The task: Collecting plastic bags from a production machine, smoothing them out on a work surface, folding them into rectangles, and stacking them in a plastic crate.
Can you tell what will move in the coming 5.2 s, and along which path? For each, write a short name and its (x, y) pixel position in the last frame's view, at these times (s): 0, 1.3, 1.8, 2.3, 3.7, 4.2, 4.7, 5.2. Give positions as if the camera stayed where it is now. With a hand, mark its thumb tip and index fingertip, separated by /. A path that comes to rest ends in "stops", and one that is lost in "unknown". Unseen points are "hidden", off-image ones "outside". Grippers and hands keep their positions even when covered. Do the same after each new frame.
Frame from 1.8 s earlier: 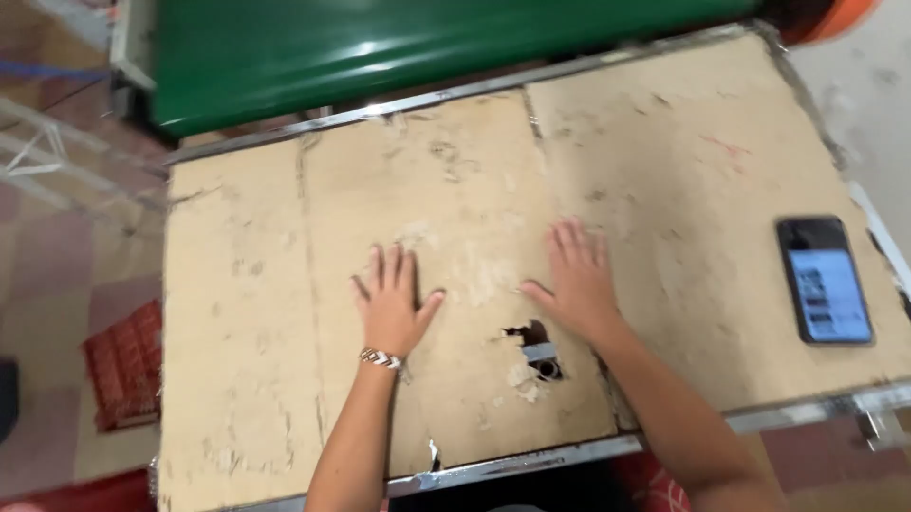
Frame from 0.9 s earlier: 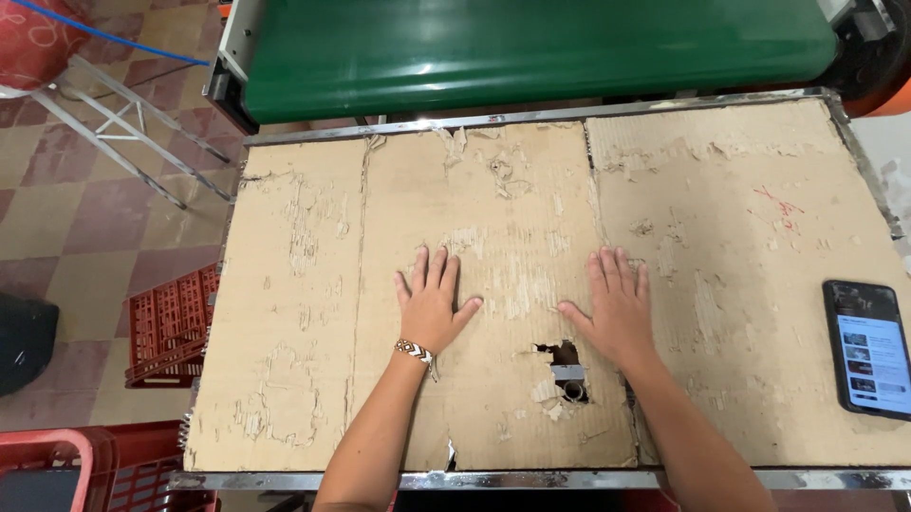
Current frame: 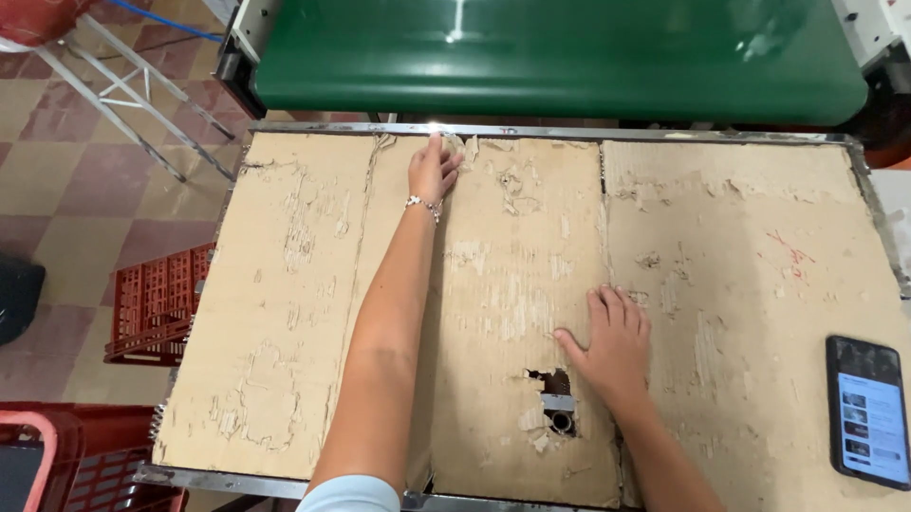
stack of black plastic bags: hidden (411, 268) (429, 458) (436, 454) (457, 430) (484, 255) (480, 238) (468, 305)
left hand: (436, 132)/(438, 145) (261, 329)/(273, 279) outside outside/(393, 495) outside (163, 277)/(205, 269) (239, 370)/(237, 386) (199, 462)/(198, 479)
right hand: (558, 333)/(590, 297) (691, 348)/(636, 292) (696, 509)/(707, 484) (602, 478)/(575, 423) unknown

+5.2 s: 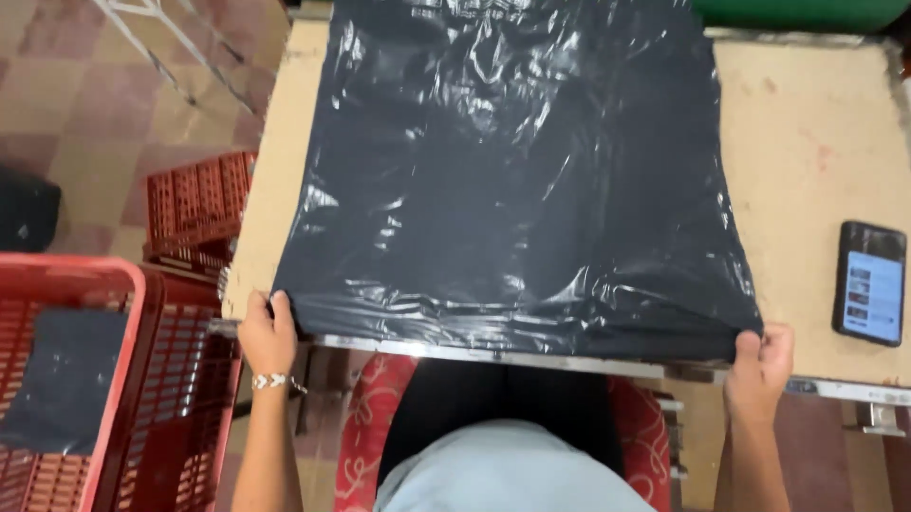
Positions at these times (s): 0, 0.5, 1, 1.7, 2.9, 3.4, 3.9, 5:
stack of black plastic bags: (515, 171) (509, 205) (510, 185) (509, 185) (535, 175) (526, 233) (524, 233) (517, 200)
left hand: (277, 294)/(275, 310) (384, 335)/(376, 307) (443, 287)/(424, 238) (467, 113)/(459, 76) (398, 87)/(386, 55) (335, 134)/(334, 95) (316, 79)/(315, 59) (283, 109)/(286, 125)
right hand: (750, 328)/(751, 333) (644, 346)/(638, 339) (561, 294)/(586, 241) (558, 122)/(576, 88) unknown

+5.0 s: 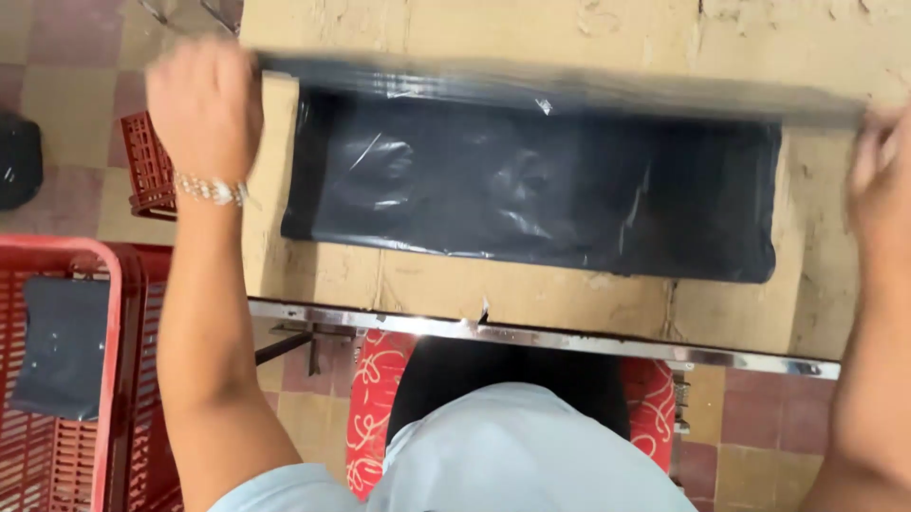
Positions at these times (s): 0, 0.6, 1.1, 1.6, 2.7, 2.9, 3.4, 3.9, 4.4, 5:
stack of black plastic bags: (534, 156) (522, 180) (528, 181) (532, 180) (616, 227) (627, 226) (630, 229) (633, 215) (647, 242) (179, 280)
left hand: (232, 49)/(239, 70) (354, 259)/(341, 237) (373, 192)/(344, 148) (461, 156)/(445, 97) (485, 187)/(505, 224) (494, 205)/(484, 212) (522, 202)/(502, 202) (585, 154)/(569, 139) (641, 209)/(649, 190) (39, 484)/outside

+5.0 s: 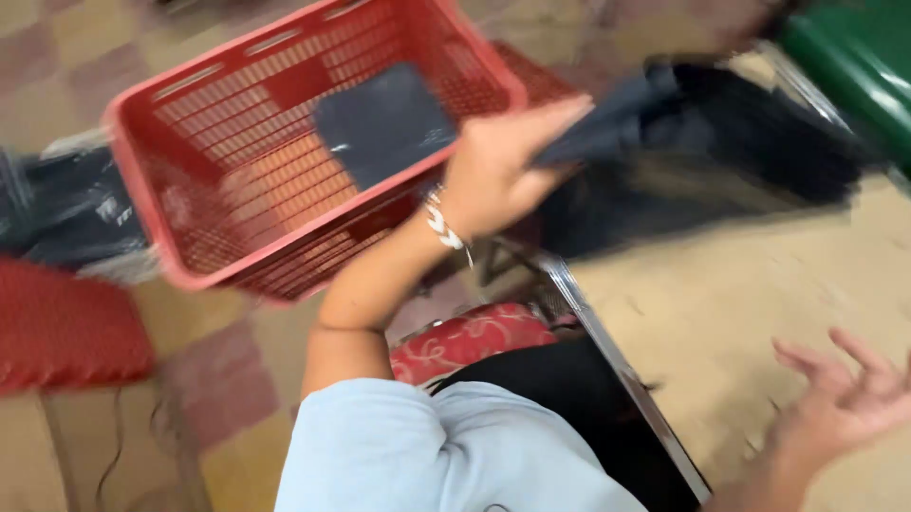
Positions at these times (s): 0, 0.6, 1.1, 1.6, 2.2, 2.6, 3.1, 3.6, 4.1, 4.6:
stack of black plastic bags: (690, 156) (340, 69) (401, 117) (406, 101) stops
left hand: (574, 161)/(586, 109) (254, 0)/outside (361, 113)/(336, 112) (404, 24)/(392, 7) (816, 295)/(836, 278) (816, 314)/(829, 286) (812, 305)/(828, 285) (809, 300)/(827, 280) (862, 282)/(867, 261) outside
right hand: (829, 361)/outside (758, 352)/(746, 341) (789, 408)/(808, 396) (802, 434)/(823, 427) (886, 409)/(908, 401) (875, 405)/outside (877, 406)/outside (908, 404)/outside (816, 387)/(881, 374) (826, 384)/(877, 368)

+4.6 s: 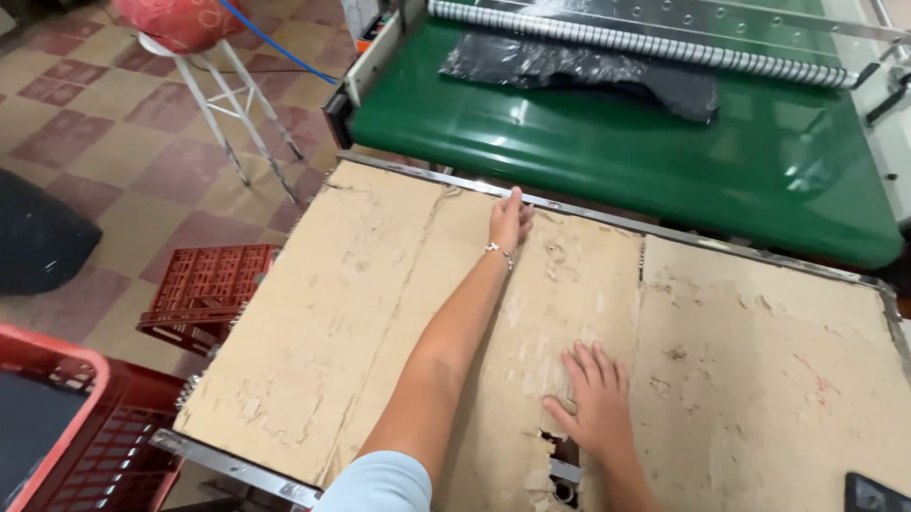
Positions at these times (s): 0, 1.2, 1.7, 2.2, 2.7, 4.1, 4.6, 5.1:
stack of black plastic bags: (581, 71) (482, 334) (478, 448) (515, 324) (506, 302) (472, 374) (494, 355) (491, 339)
left hand: (515, 186)/(518, 201) (258, 440)/(290, 416) (319, 399)/(313, 378) (369, 260)/(344, 209) (293, 350)/(283, 359) outside/(429, 465) (424, 381)/(419, 328) (457, 280)/(448, 247)
right hand: (544, 397)/(563, 353) (696, 460)/(676, 426) (718, 353)/(727, 307) (735, 396)/(734, 362) (693, 475)/(698, 484) outside/(462, 480) (515, 409)/(534, 365) (584, 288)/(608, 267)

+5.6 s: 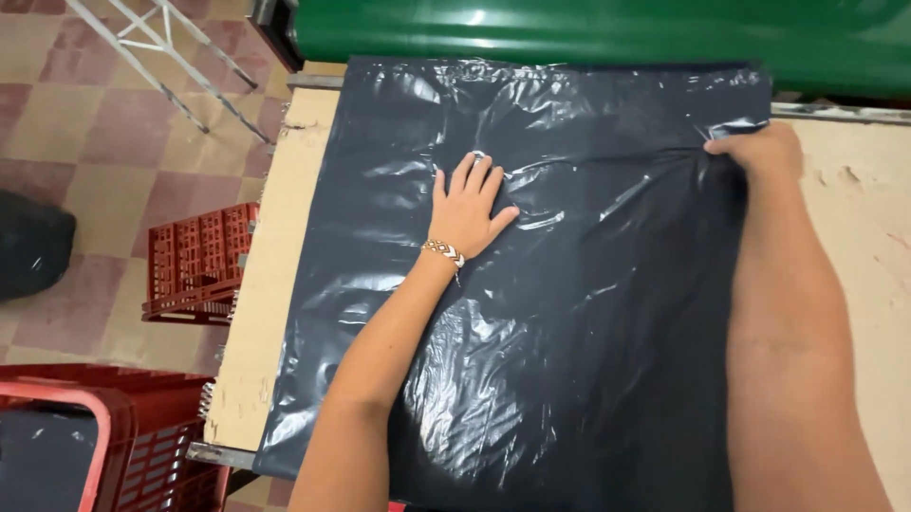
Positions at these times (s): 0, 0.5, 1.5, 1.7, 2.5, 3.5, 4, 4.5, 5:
stack of black plastic bags: (520, 270) (533, 271) (546, 354) (541, 354) (543, 356) (547, 364) (540, 386) (538, 383) (528, 361)
left hand: (516, 207)/(500, 171) (517, 206)/(501, 174) (330, 237)/(328, 196) (316, 237)/(322, 200) (496, 233)/(492, 188) (252, 276)/(244, 290) (284, 415)/(295, 415) (484, 418)/(477, 372) (386, 339)/(352, 302)
right hand: (705, 148)/(740, 140) (723, 125)/(736, 123) (768, 292)/(763, 292) (760, 295)/(759, 295) (579, 258)/(595, 223) (885, 305)/(884, 298) (797, 482)/(770, 469) (517, 444)/(539, 392) (635, 387)/(696, 350)

